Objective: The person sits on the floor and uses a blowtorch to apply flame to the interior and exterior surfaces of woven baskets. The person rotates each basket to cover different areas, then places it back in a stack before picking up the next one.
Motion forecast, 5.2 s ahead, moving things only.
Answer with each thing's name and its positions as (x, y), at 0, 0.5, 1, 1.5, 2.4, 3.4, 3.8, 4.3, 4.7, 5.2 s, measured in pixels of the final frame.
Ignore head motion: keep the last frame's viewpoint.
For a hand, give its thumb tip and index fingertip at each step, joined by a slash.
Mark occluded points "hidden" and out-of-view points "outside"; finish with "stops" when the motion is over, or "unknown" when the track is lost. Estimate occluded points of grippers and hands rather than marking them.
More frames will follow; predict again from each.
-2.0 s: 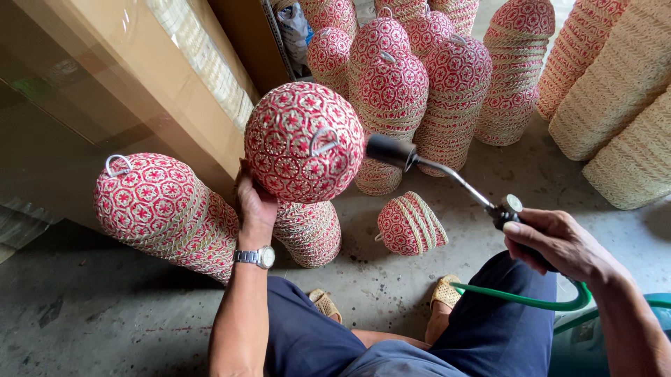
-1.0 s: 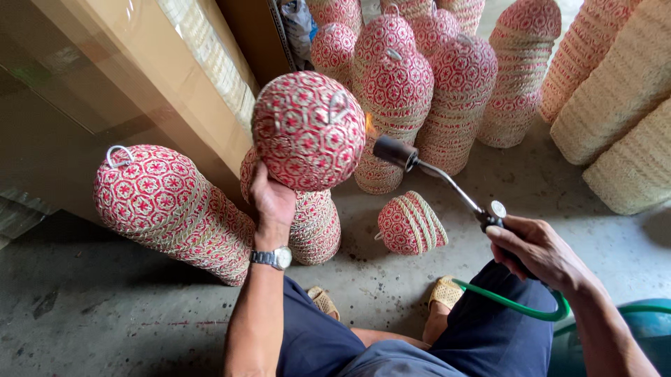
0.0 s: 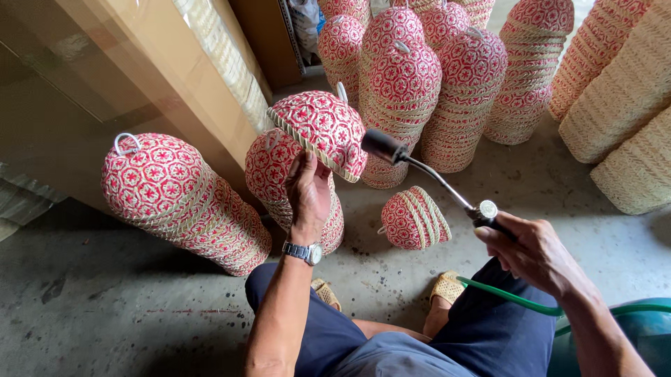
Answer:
gas blowtorch: (453, 192) (481, 193) (457, 206) (442, 205) (485, 178) (489, 177) (473, 174) (466, 175) (472, 167) (500, 131)
red patterned woven dome basket: (320, 133) (324, 151) (303, 106) (309, 107) (312, 113) (273, 143) (278, 152) stops
left hand: (308, 154)/(312, 154) (290, 128)/(297, 123) (304, 133)/(303, 130) (289, 142)/(287, 126) (253, 149)/(259, 125) (243, 179)/(238, 165) (247, 183)/(231, 185) (296, 166)/(245, 135) (294, 173)/(242, 154) (413, 215)/(410, 199)
right hand: (475, 232)/(486, 248) (505, 233)/(514, 253) (483, 247)/(488, 263) (471, 240)/(477, 261) (519, 213)/(508, 220) (511, 218)/(505, 229) (495, 216)/(486, 207) (484, 212)/(476, 203) (482, 200)/(473, 193) (487, 169)/(477, 166)

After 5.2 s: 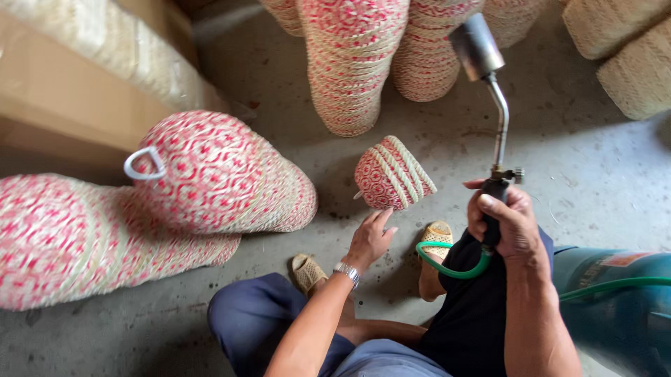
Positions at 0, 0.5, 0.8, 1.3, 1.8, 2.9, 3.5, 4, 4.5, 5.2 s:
gas blowtorch: (501, 141) (468, 169) (469, 171) (489, 190) (458, 217) (521, 279) (503, 275) (484, 282) (450, 288) (470, 288)
red patterned woven dome basket: hidden hidden hidden hidden hidden (299, 223) (252, 206) (246, 164) (245, 143) (230, 181)
small nested bunch of woven baskets: (393, 175) (389, 210) (377, 225) (390, 249) (395, 252) outside stops
left hand: (394, 229)/(389, 208) (423, 230)/(437, 210) (397, 245)/(396, 245) (391, 244)/(381, 255) (398, 271)/(397, 291) (197, 215)/(218, 233) (127, 230)/(174, 196) (125, 202)/(164, 164) (144, 199)/(183, 162) (122, 216)/(162, 239)
right hand: (484, 198)/(470, 187) (464, 228)/(454, 214) (462, 231)/(453, 215) (471, 238)/(471, 224) (430, 267)/(455, 271) (573, 336)/(590, 356) (550, 345)/(563, 357) (528, 348)/(543, 361) (493, 354)/(502, 368) (510, 351)/(524, 372)

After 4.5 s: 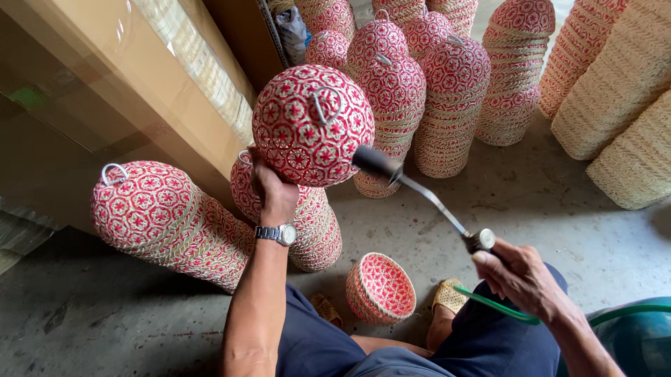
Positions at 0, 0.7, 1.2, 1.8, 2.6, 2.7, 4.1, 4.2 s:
gas blowtorch: (445, 213) (457, 210) (483, 180) (465, 184) (473, 213) (490, 202) (451, 151) (447, 148)
red patterned woven dome basket: (312, 126) (312, 127) (327, 144) (349, 141) (333, 136) (335, 138) (370, 145) (373, 152)
left hand: (249, 149)/(271, 137) (257, 134)/(265, 162) (281, 149)/(290, 160) (318, 155)/(328, 166) (285, 160)/(290, 147) (282, 158)/(288, 145) (373, 213)/(375, 204) (381, 219)/(385, 207)
right hand: (474, 253)/(484, 272) (486, 247)/(499, 272) (506, 209)/(519, 236) (491, 216)/(508, 235) (500, 239)/(510, 266) (514, 231)/(516, 252) (479, 188)/(489, 205) (464, 191)/(474, 204)

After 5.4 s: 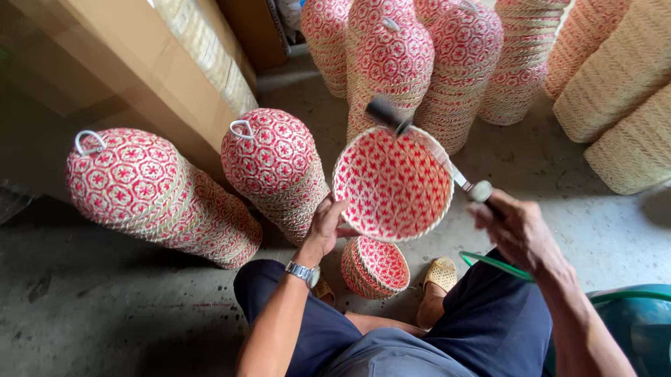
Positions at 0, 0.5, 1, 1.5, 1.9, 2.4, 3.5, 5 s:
gas blowtorch: (449, 168) (417, 193) (415, 197) (426, 214) (442, 198) (461, 202) (452, 202) (506, 214)
red patterned woven dome basket: (393, 183) (361, 147) (357, 141) (341, 137) (343, 138) (333, 135) (378, 164) (320, 151)
left hand: (346, 201)/(348, 200) (334, 194)/(329, 178) (339, 194)/(331, 181) (342, 195)/(335, 184) (341, 193)/(333, 187) (325, 185)/(316, 170) (335, 183)/(331, 196) (303, 159)/(308, 162)
right hand: (469, 209)/(476, 213) (437, 231)/(446, 225) (435, 236)/(448, 234) (448, 249)/(459, 246) (457, 243)/(469, 248) (479, 243)/(493, 251) (476, 234)/(491, 231) (547, 247)/(555, 272)

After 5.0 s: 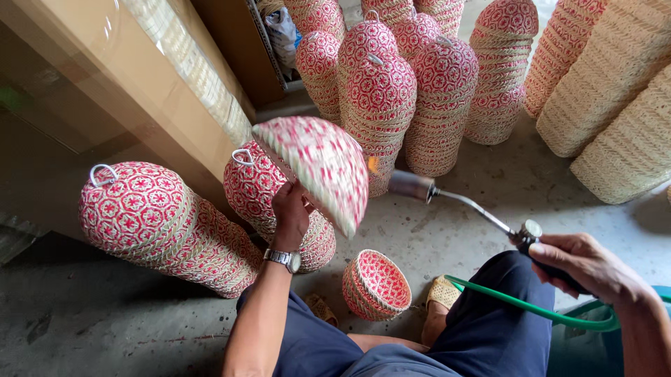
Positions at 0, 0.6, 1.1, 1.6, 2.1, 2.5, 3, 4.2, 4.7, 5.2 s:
gas blowtorch: (491, 218) (511, 195) (490, 197) (470, 197) (472, 203) (460, 203) (445, 188) hidden hidden (459, 162)
red patterned woven dome basket: (317, 170) (206, 94) (257, 167) (257, 168) (263, 158) (264, 166) (264, 162) (222, 150) stops
tall stack of woven baskets: (268, 215) (268, 215) (268, 215) (268, 215) (268, 215) (268, 215) (268, 215) (276, 202) (250, 190) (250, 190)
left hand: (301, 178)/(306, 180) (197, 152)/(151, 135) (239, 198)/(251, 175) (231, 162)/(200, 146) (244, 138)/(241, 137) (271, 160)/(256, 148) (276, 170)/(252, 152) (290, 236)/(297, 224) (280, 238)/(293, 236) (361, 274)/(347, 255)
right hand: (529, 245)/(540, 269) (541, 238)/(525, 229) (521, 238)/(511, 231) (501, 236)/(492, 230) (501, 242)/(493, 238) (486, 236)/(476, 231) (462, 221)/(454, 217) unknown

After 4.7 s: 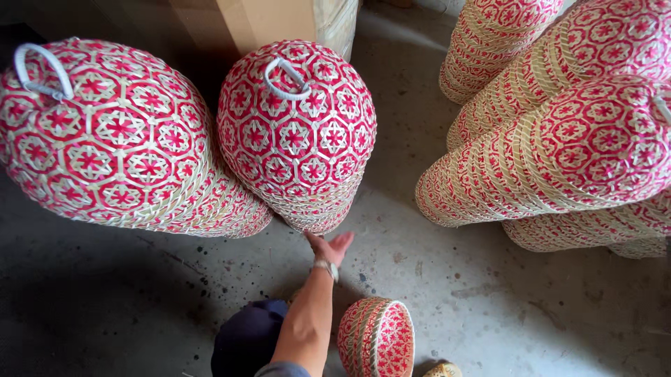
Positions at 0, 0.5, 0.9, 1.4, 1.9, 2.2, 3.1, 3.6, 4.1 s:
small nested bunch of woven baskets: (375, 337) (375, 353) (389, 334) (436, 376) outside outside outside outside outside
left hand: (309, 229)/(324, 228) (381, 353)/(376, 311) (357, 338)/(341, 307) outside outside outside outside outside outside

